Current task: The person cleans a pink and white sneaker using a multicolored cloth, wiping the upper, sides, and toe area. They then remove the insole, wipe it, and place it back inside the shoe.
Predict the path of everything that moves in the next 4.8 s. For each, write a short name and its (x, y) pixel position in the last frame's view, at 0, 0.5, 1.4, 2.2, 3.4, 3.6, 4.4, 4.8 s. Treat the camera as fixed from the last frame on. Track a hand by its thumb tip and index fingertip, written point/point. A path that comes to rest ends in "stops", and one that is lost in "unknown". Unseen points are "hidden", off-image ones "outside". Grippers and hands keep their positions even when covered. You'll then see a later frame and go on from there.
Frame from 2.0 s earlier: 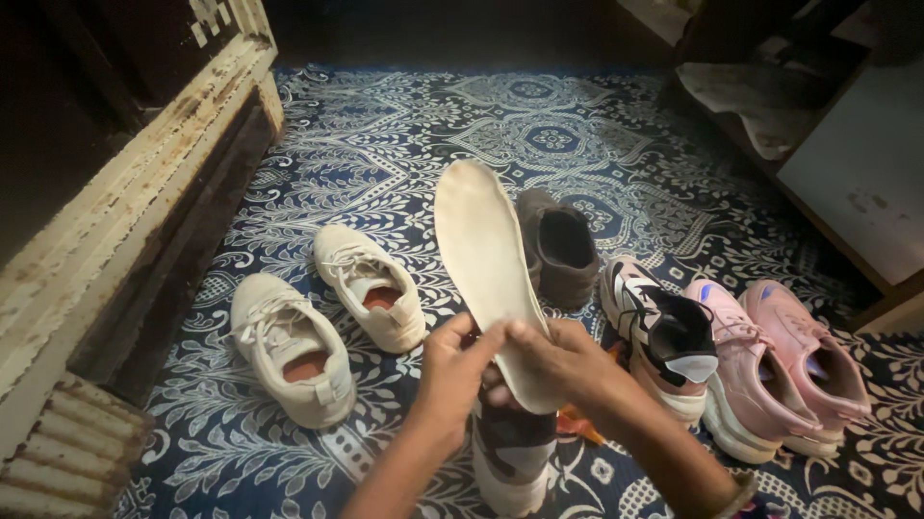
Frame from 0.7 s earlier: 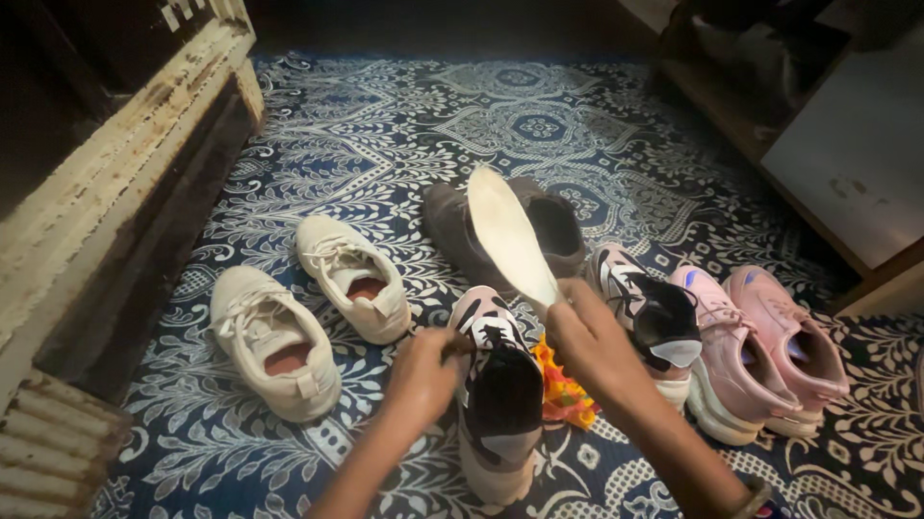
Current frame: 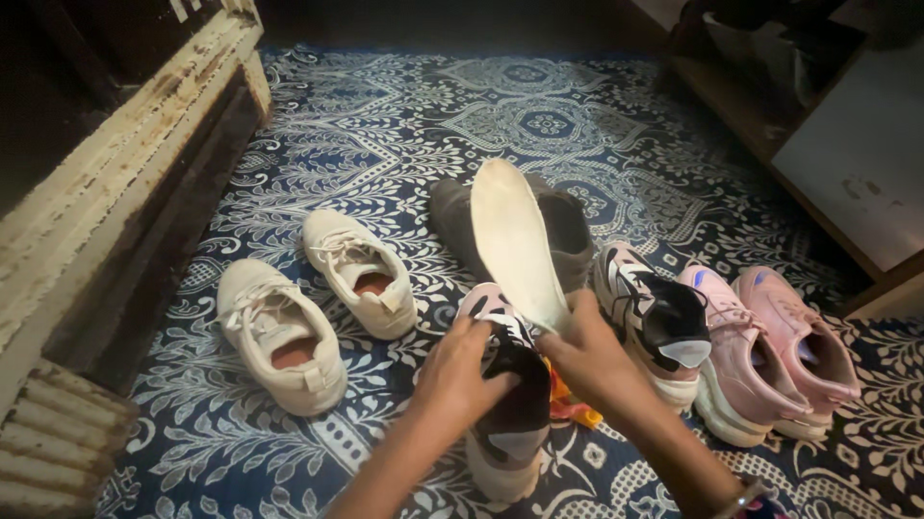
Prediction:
cream insole: (523, 257) (525, 289) (516, 271) (508, 274) (502, 325) (492, 315) (491, 320) (499, 337)
left hand: (510, 377)/(488, 335) (486, 368)/(483, 345) (494, 363)/(496, 359) (476, 365)/(484, 351) (472, 364)/(474, 341) (452, 330)/(466, 329) (455, 307)/(473, 307) (444, 308)/(451, 293)
right hand: (539, 338)/(555, 312) (546, 357)/(555, 351) (533, 350)/(544, 342) (520, 358)/(529, 340) (532, 354)/(547, 351) (524, 366)/(531, 348) (516, 380)/(531, 317) (517, 395)/(532, 332)

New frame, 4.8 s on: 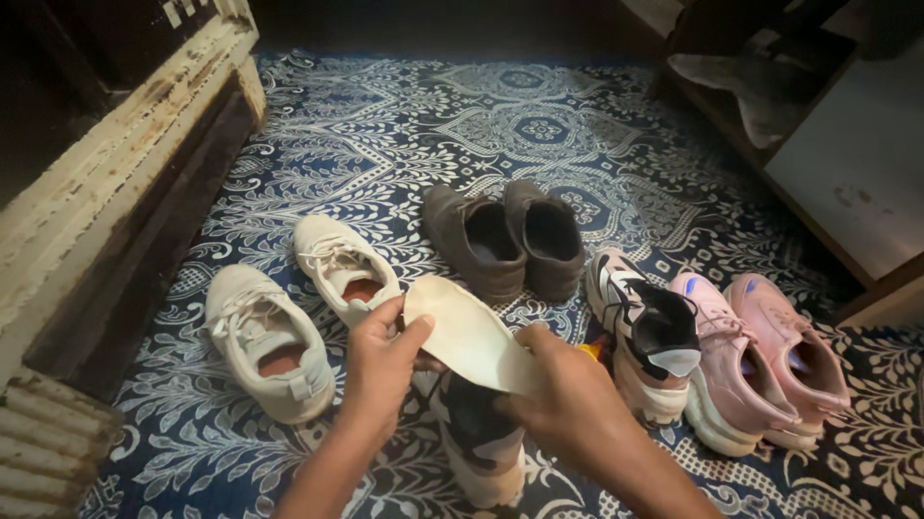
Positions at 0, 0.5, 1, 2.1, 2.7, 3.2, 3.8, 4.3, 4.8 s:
cream insole: (484, 346) (494, 319) (486, 330) (508, 338) (506, 327) (520, 310) (510, 308) (505, 311) (476, 317)
pink, white and black sneaker: (478, 412) (469, 402) (478, 399) (506, 411) (494, 383) (463, 313) (441, 282) (431, 291) (384, 258)
left hand: (429, 316)/(437, 301) (454, 333)/(467, 338) (454, 387)/(459, 371) (485, 382)/(489, 370) (469, 346)/(443, 314) (468, 335)/(428, 298) (470, 333)/(433, 268) (454, 333)/(391, 262) (445, 317)/(379, 239)
right hand: (500, 405)/(517, 341) (498, 368)/(527, 332) (509, 374)/(531, 363) (523, 363)/(527, 313) (538, 357)/(537, 312) (531, 341)/(547, 297) (491, 347)/(526, 286) (477, 353)/(503, 284) (443, 374)/(507, 249)

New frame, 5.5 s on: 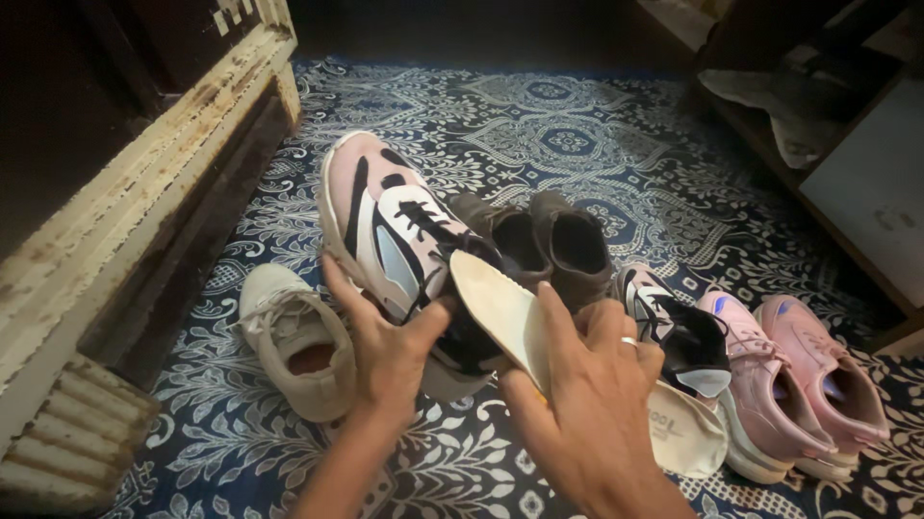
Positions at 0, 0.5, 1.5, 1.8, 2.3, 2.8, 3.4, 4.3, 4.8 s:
cream insole: (537, 343) (561, 361) (624, 370) (617, 373) (560, 364) (586, 353) (577, 359) (596, 384) (546, 350)
pink, white and black sneaker: (409, 259) (405, 256) (413, 255) (431, 264) (416, 260) (420, 261) (423, 256) (440, 264) (429, 264)
left hand: (443, 305)/(336, 245) (446, 301)/(325, 251) (457, 310)/(337, 249) (472, 319)/(354, 254) (459, 310)/(347, 258) (462, 311)/(351, 257) (457, 315)/(352, 245) (469, 327)/(374, 253) (456, 315)/(364, 251)
right hand: (512, 384)/(548, 288) (525, 396)/(543, 286) (519, 396)/(546, 284) (513, 391)/(554, 280) (518, 375)/(548, 294) (536, 354)/(545, 321) (542, 355)/(545, 323) (523, 365)/(528, 323) (518, 407)/(522, 356)

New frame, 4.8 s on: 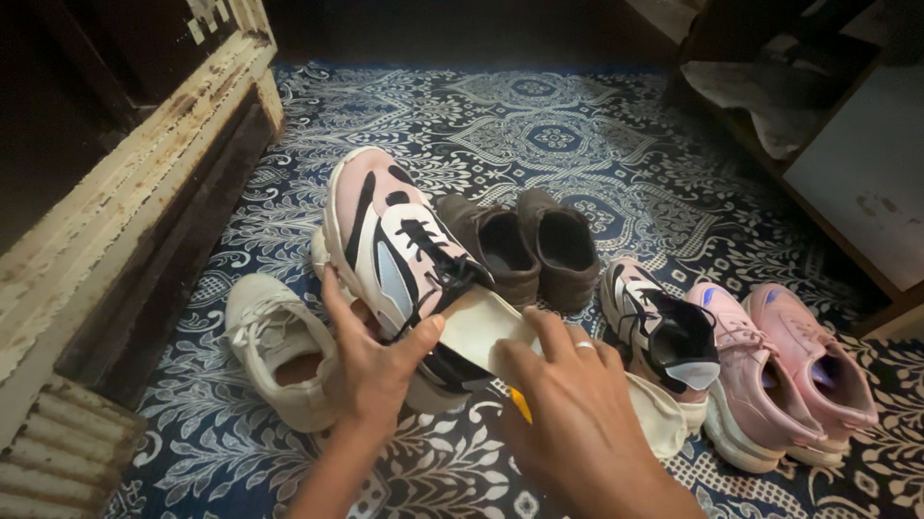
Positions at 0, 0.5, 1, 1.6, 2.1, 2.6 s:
cream insole: (527, 353) (499, 331) (490, 334) (488, 329) (486, 335) (479, 331)
pink, white and black sneaker: (407, 271) (414, 270) (425, 272) stops
left hand: (435, 322)/(341, 260) (441, 323)/(348, 259) (447, 327)/(358, 254) stops
right hand: (501, 411)/(503, 360) (501, 372)/(497, 344) (476, 401)/(483, 343) (487, 387)/(476, 348) (525, 406)/(497, 361) (501, 406)/(480, 350)

